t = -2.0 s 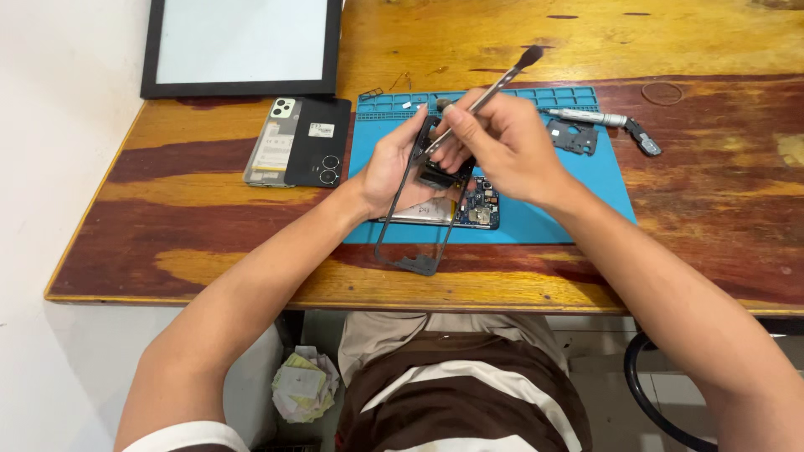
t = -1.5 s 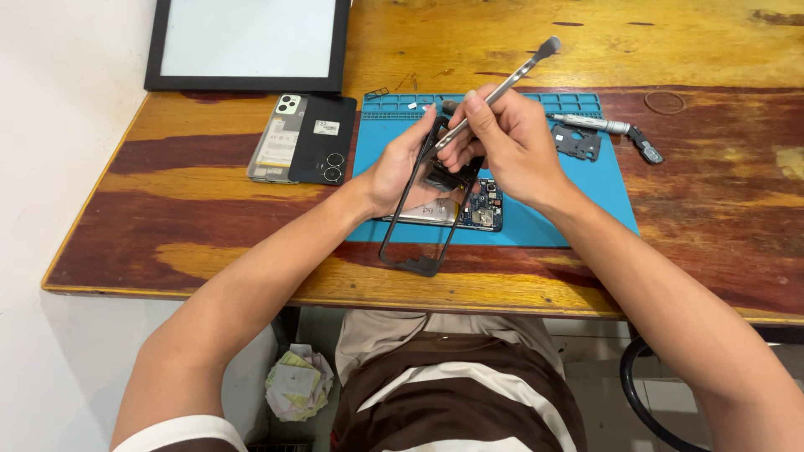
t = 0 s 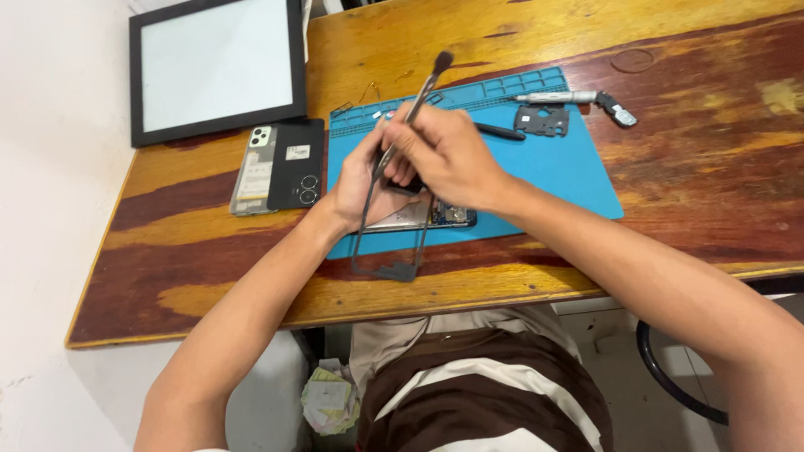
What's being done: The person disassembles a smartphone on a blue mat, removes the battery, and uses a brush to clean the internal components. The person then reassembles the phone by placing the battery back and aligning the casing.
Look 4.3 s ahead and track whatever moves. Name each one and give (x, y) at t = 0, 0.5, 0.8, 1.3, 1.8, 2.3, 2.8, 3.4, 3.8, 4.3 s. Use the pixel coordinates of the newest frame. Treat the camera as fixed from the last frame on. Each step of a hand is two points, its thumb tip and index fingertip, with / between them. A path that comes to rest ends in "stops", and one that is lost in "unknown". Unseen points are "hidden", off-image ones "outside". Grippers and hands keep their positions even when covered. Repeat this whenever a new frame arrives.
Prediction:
metal pry tool: (413, 112) (416, 116) (412, 124) (407, 143) (412, 141) (409, 136) (414, 131) (411, 145) (407, 156) (403, 163)
left hand: (382, 114)/(389, 165) (380, 112)/(387, 167) (381, 114)/(440, 123) (377, 117)/(442, 119) (383, 125)/(440, 133) (380, 116)/(442, 133) (374, 107)/(401, 156) (377, 111)/(445, 131) (376, 113)/(442, 130) (380, 119)/(436, 134)
right hand: (392, 126)/(388, 137) (390, 136)/(391, 149) (388, 144)/(390, 159) (388, 162)/(387, 170) (389, 157)/(393, 162) (385, 158)/(387, 167) (388, 153)/(390, 162) (386, 167)/(389, 179) (384, 177)/(386, 190) (381, 184)/(384, 193)

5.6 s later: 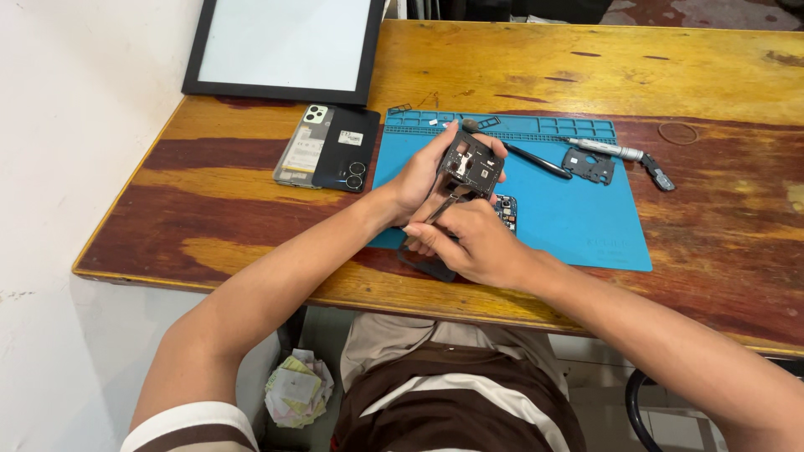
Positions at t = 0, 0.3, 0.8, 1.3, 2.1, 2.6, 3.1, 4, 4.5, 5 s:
metal pry tool: (438, 212) (432, 205) (533, 107) (543, 122) (522, 135) (492, 169) (495, 167) (478, 204) (477, 213) (475, 211)
left hand: (453, 116)/(501, 155) (457, 116)/(507, 155) (455, 115)/(500, 162) (458, 109)/(512, 142) (447, 112)/(504, 140) (436, 111)/(493, 137) (437, 111)/(496, 138) (443, 107)/(500, 136) stops
right hand: (411, 231)/(414, 241) (412, 219)/(412, 224) (509, 107)/(496, 133) (519, 134)/(508, 152) (501, 151)/(496, 171) (477, 192)/(474, 206) (482, 182)/(478, 199) (472, 219)/(480, 229) (470, 234)/(484, 243) (464, 235)/(480, 245)

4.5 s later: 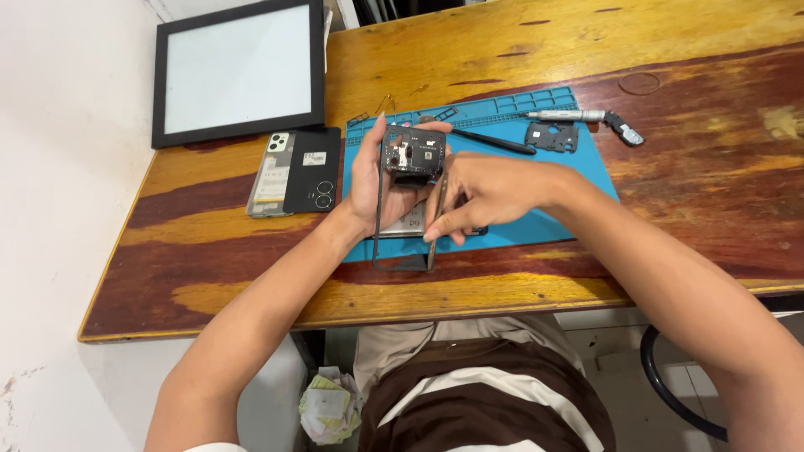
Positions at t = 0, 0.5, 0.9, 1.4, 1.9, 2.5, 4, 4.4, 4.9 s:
metal pry tool: (438, 211) (434, 209) (439, 191) (495, 67) (471, 102) (459, 127) (446, 114) (439, 127) (445, 128)
left hand: (381, 113)/(449, 125) (378, 110)/(450, 125) (379, 116)/(446, 129) (378, 115)/(454, 129) (378, 115)/(447, 127) (379, 115)/(438, 138) (389, 118)/(448, 157) (386, 117)/(446, 138) (381, 120)/(441, 150)
right hand: (435, 234)/(453, 239) (427, 237)/(448, 242) (426, 221)/(457, 230) (481, 69)/(467, 90) (450, 107)/(432, 106) (436, 136)/(421, 130) (420, 121)/(413, 139) (409, 138)/(406, 160) (414, 140)/(409, 159)

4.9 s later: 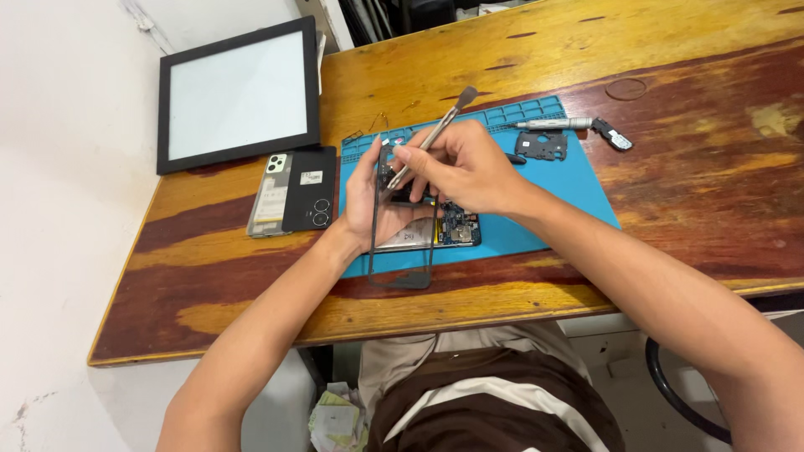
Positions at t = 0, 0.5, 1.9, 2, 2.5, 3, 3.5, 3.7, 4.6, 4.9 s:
black plastic phone midframe: (404, 213) (391, 170) (398, 262) (392, 262) (397, 231) (405, 223) (344, 128) (344, 125) (368, 166) (377, 176)
metal pry tool: (430, 139) hidden (377, 187) stops
left hand: (373, 133)/(433, 160) (330, 108)/(370, 129) (359, 138)/(411, 146) (374, 149)/(409, 147) (381, 216)/(390, 166) (379, 261)/(386, 205) (308, 121)/(302, 159) (304, 112)/(299, 153) (348, 145)/(336, 178) (361, 155)/(339, 186)
right hand: (404, 152)/(401, 170) (475, 113)/(483, 109) (416, 206)/(421, 177) (416, 206)/(419, 179) (426, 205)/(427, 191) (451, 186)/(452, 185) (453, 228)/(449, 203) (448, 259)/(444, 231) (481, 227)/(461, 183) (482, 236)/(467, 195)

